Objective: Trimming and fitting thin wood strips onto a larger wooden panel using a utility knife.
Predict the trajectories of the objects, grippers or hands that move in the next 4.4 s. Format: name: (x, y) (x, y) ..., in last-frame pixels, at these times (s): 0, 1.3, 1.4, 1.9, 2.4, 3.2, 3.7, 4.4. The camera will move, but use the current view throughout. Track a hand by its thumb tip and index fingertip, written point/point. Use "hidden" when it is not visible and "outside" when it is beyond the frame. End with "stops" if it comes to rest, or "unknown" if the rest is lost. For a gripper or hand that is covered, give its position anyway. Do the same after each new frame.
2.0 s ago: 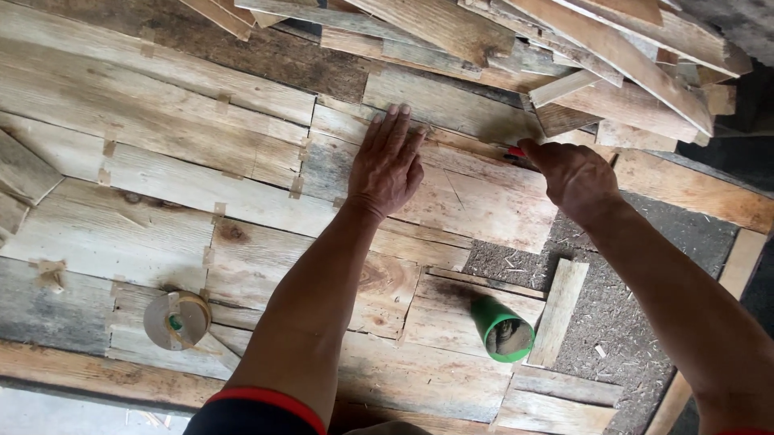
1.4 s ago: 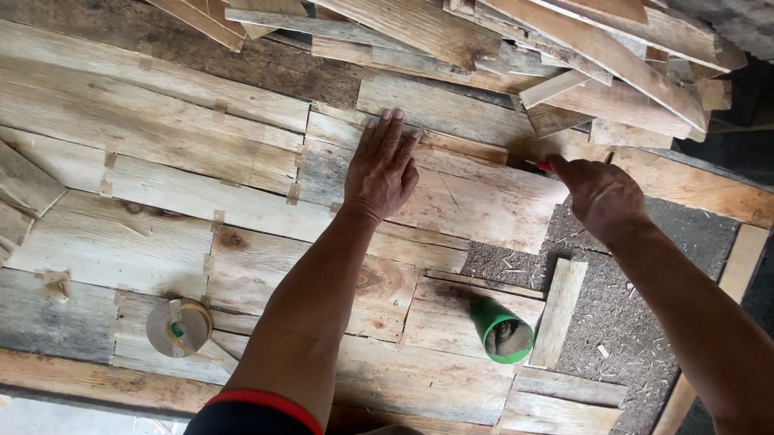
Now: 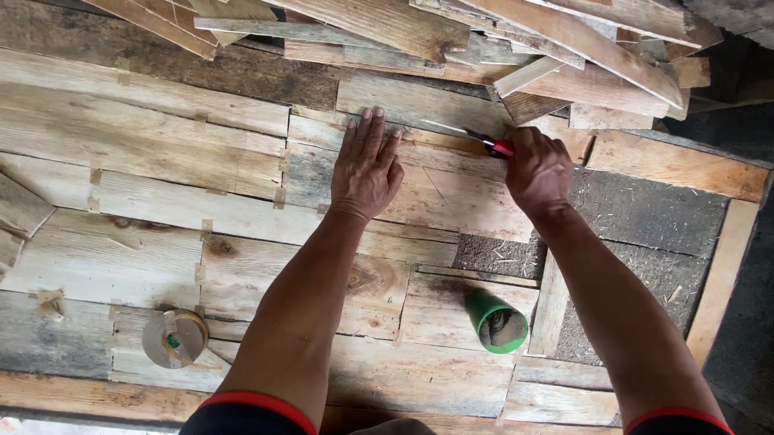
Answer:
red utility knife: (498, 146) (580, 238) stops
left hand: (395, 157)/(397, 125) (393, 155)/(394, 125) (395, 154)/(394, 126) (397, 156)/(392, 124) (393, 155)/(390, 125) (399, 159)/(391, 124) (400, 164)/(389, 121) (405, 179)/(390, 123)
right hand: (513, 139)/(513, 143) (468, 195)/(486, 145) (464, 192)/(485, 143) (461, 195)/(484, 147) (458, 195)/(487, 149) (463, 193)/(484, 146) (467, 193)/(481, 150) (471, 185)/(479, 150)

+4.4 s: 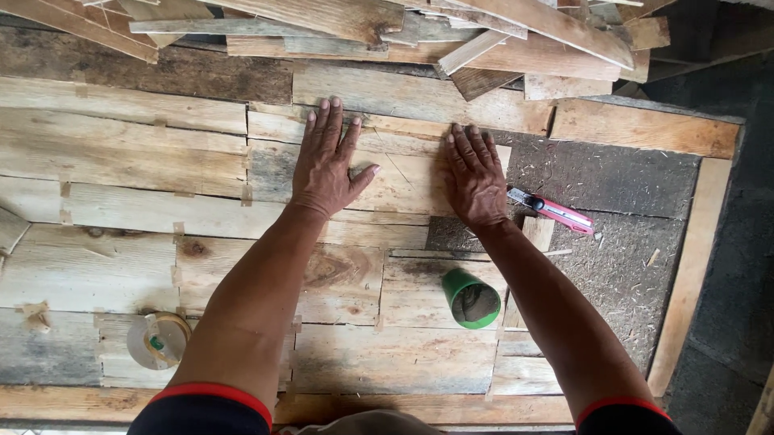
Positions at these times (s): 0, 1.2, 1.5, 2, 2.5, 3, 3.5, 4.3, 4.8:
red utility knife: (553, 211) (553, 211) (553, 211) (553, 211) (553, 211) (553, 211) (553, 217) (443, 222) (445, 224)
left hand: (378, 169)/(357, 115) (381, 158)/(363, 112) (399, 187)/(383, 143) (398, 206)/(373, 163) (399, 207)/(376, 164) (399, 212)/(377, 167) (387, 203)/(372, 168) (401, 219)/(370, 168) (402, 220)/(373, 167)
right hand: (446, 170)/(449, 134) (421, 177)/(440, 125) (420, 178)/(438, 126) (421, 179)/(438, 126) (423, 184)/(444, 131) (520, 204)/(541, 176) (559, 223)/(559, 211) (473, 230)/(447, 207) (476, 231)/(449, 213)

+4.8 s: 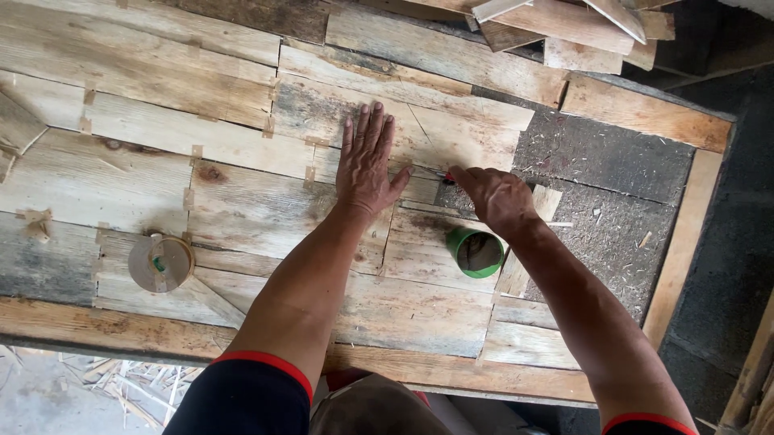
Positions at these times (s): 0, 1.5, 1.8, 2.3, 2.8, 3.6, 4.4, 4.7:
red utility knife: (451, 176) (472, 148) (471, 144) (465, 109) (444, 102) (445, 107) (447, 112) (449, 116)
left hand: (411, 168)/(388, 112) (407, 133)/(396, 127) (407, 132)/(407, 87) (411, 135)/(408, 88) (410, 135)/(407, 88) (385, 116)/(352, 71) (377, 124)/(360, 78) (377, 126)/(360, 80)
right hand: (480, 185)/(455, 168) (463, 155)/(473, 115) (464, 152)/(473, 114) (464, 117)/(467, 100) (436, 117)/(442, 79) (436, 122)/(442, 84) (439, 126)/(453, 80) (439, 129)/(463, 92)

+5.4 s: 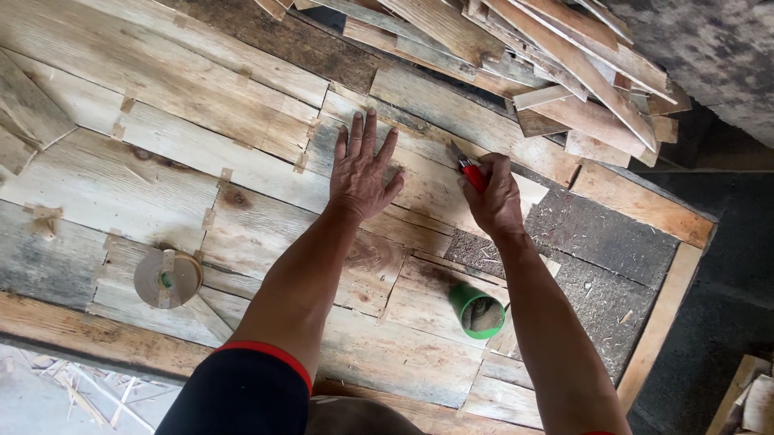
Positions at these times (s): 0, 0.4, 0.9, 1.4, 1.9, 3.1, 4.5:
red utility knife: (472, 174) (404, 131) (394, 129) (394, 129) (397, 131) (415, 138) (442, 150)
left hand: (402, 173)/(393, 125) (399, 173)/(389, 127) (397, 171)/(373, 125) stops
right hand: (462, 180)/(483, 159) (411, 137)/(410, 125) (410, 143)/(402, 121) (416, 149)/(403, 122) (418, 154)/(407, 124) (434, 152)/(424, 133) (465, 158)/(447, 146)

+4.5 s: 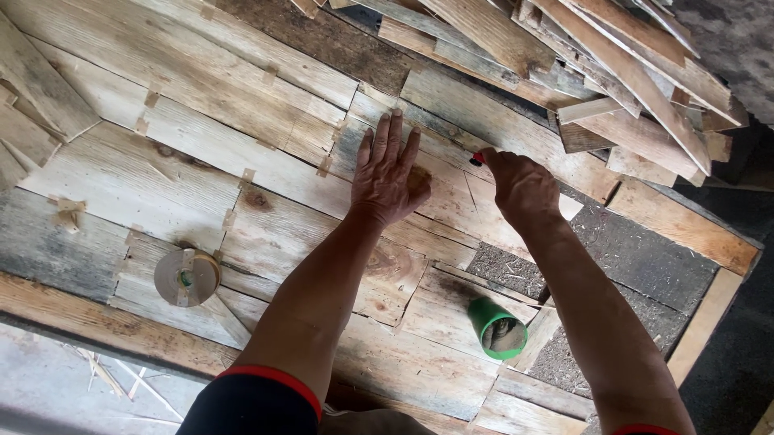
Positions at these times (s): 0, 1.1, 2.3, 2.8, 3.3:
red utility knife: (479, 158) (501, 171) (542, 184) (552, 190) (532, 194)
right hand: (503, 169)/(485, 154) (528, 179)/(506, 164) (567, 192)/(547, 173) (583, 198)/(555, 179) (535, 184)/(528, 183)

